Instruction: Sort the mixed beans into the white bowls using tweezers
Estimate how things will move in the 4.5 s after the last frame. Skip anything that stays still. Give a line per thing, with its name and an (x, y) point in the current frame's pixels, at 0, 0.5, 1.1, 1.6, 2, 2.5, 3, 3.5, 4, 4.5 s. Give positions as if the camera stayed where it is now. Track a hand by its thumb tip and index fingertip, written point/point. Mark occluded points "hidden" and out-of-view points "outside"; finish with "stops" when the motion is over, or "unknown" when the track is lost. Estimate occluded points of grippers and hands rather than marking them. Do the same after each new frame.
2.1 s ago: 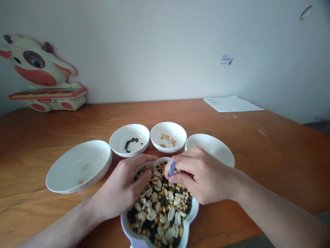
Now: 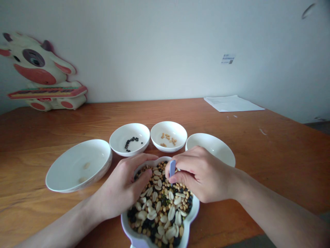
lavender tweezers: (172, 170) (202, 128) (194, 133) (173, 163) (174, 161) (175, 159) (174, 161) (172, 169) (172, 164) (172, 166)
left hand: (155, 170)/(163, 161) (154, 171)/(161, 161) (155, 169)/(161, 159) (154, 170)/(161, 160) (153, 169)/(162, 160) (156, 170)/(164, 160) (153, 170)/(161, 161) (146, 173)/(158, 163) stops
right hand: (170, 176)/(172, 184) (195, 134)/(193, 137) (191, 138)/(189, 141) (172, 166)/(172, 170) (174, 163)/(176, 169) (174, 164)/(175, 169) (172, 165)/(171, 167) (167, 172)/(166, 174) (167, 169)/(166, 170) (166, 169)/(165, 173)

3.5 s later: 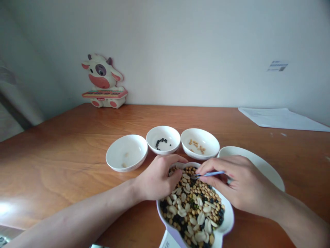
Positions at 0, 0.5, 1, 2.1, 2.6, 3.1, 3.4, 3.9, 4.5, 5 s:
lavender tweezers: (209, 174) (208, 170) (209, 171) (188, 137) (147, 129) (220, 151) (212, 165) (205, 164) (203, 165) (202, 165)
right hand: (203, 176)/(202, 178) (203, 173)/(202, 174) (203, 173)/(202, 176) (179, 140)/(179, 141) (142, 131)/(143, 132) (216, 156)/(215, 152) (211, 163)/(208, 167) (205, 158)/(204, 166) (202, 161)/(202, 168) (200, 160)/(201, 168)

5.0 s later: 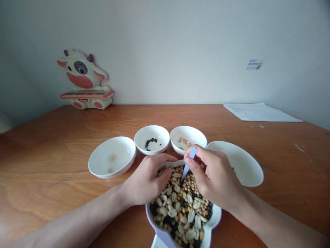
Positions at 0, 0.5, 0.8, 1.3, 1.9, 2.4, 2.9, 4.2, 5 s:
lavender tweezers: (189, 163) (199, 148) (185, 135) (175, 140) (193, 161) (190, 165) (186, 168) (188, 137) (181, 143)
black bean: hidden (179, 164) (165, 145) hidden hidden hidden hidden hidden hidden
right hand: (187, 158)/(188, 166) (197, 144)/(196, 147) (185, 134)/(183, 135) (174, 138)/(172, 140) (194, 158)/(190, 163) (189, 162)/(189, 170) (184, 165)/(186, 172) (190, 132)/(187, 137) (185, 142)/(181, 141)

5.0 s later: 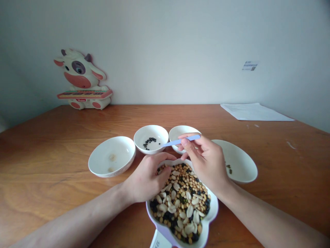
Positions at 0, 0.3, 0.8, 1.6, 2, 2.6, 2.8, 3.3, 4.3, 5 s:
lavender tweezers: (180, 141) (190, 165) (181, 173) (177, 180) (176, 180) (178, 178) stops
right hand: (184, 140)/(180, 140) (191, 160)/(187, 167) (182, 172)/(177, 179) (177, 180)/(172, 187) (176, 179)/(171, 187) (177, 176)/(173, 184) (176, 177)/(172, 185) (179, 175)/(175, 185) (176, 178)/(172, 183) (178, 174)/(175, 184)

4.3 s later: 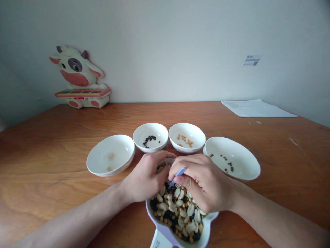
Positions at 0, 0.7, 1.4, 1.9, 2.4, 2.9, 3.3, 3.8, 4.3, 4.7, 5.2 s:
lavender tweezers: (176, 178) (178, 176) (179, 176) (181, 175) (181, 175) (181, 175) (179, 179) (179, 179) (188, 164) (197, 138) (177, 136)
right hand: (176, 177)/(172, 183) (178, 174)/(174, 184) (178, 174)/(177, 184) (180, 173)/(179, 182) (179, 173)/(180, 183) (180, 173)/(180, 183) (177, 177)/(176, 186) (177, 177)/(175, 187) (188, 161)/(183, 170) (199, 135)/(191, 141) (177, 135)/(170, 136)

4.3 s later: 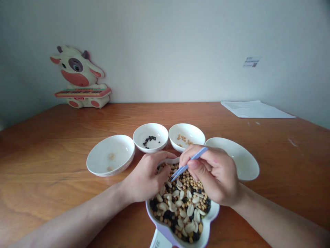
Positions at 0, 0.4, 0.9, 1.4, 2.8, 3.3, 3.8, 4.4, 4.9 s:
lavender tweezers: (189, 164) (197, 138) (177, 137) (184, 136) (193, 145) (193, 146) (195, 149) (182, 161) (180, 166)
purple flower-shaped scoop of mixed beans: (181, 201) (182, 201) (181, 202) (181, 201) (181, 201) (179, 193) stops
left hand: (173, 167)/(182, 161) (171, 167)/(178, 158) (171, 167)/(183, 160) (167, 162)/(166, 139) (161, 159)/(158, 159) (157, 157)/(155, 162) (157, 159)/(161, 168) (160, 183)/(154, 195) (165, 187)/(155, 191)
right hand: (189, 161)/(183, 170) (199, 135)/(191, 141) (177, 135)/(170, 136) (187, 136)/(179, 134) (197, 141)/(188, 145) (197, 141)/(188, 145) (197, 145)/(188, 151) (181, 159)/(178, 167) (178, 163)/(179, 172)

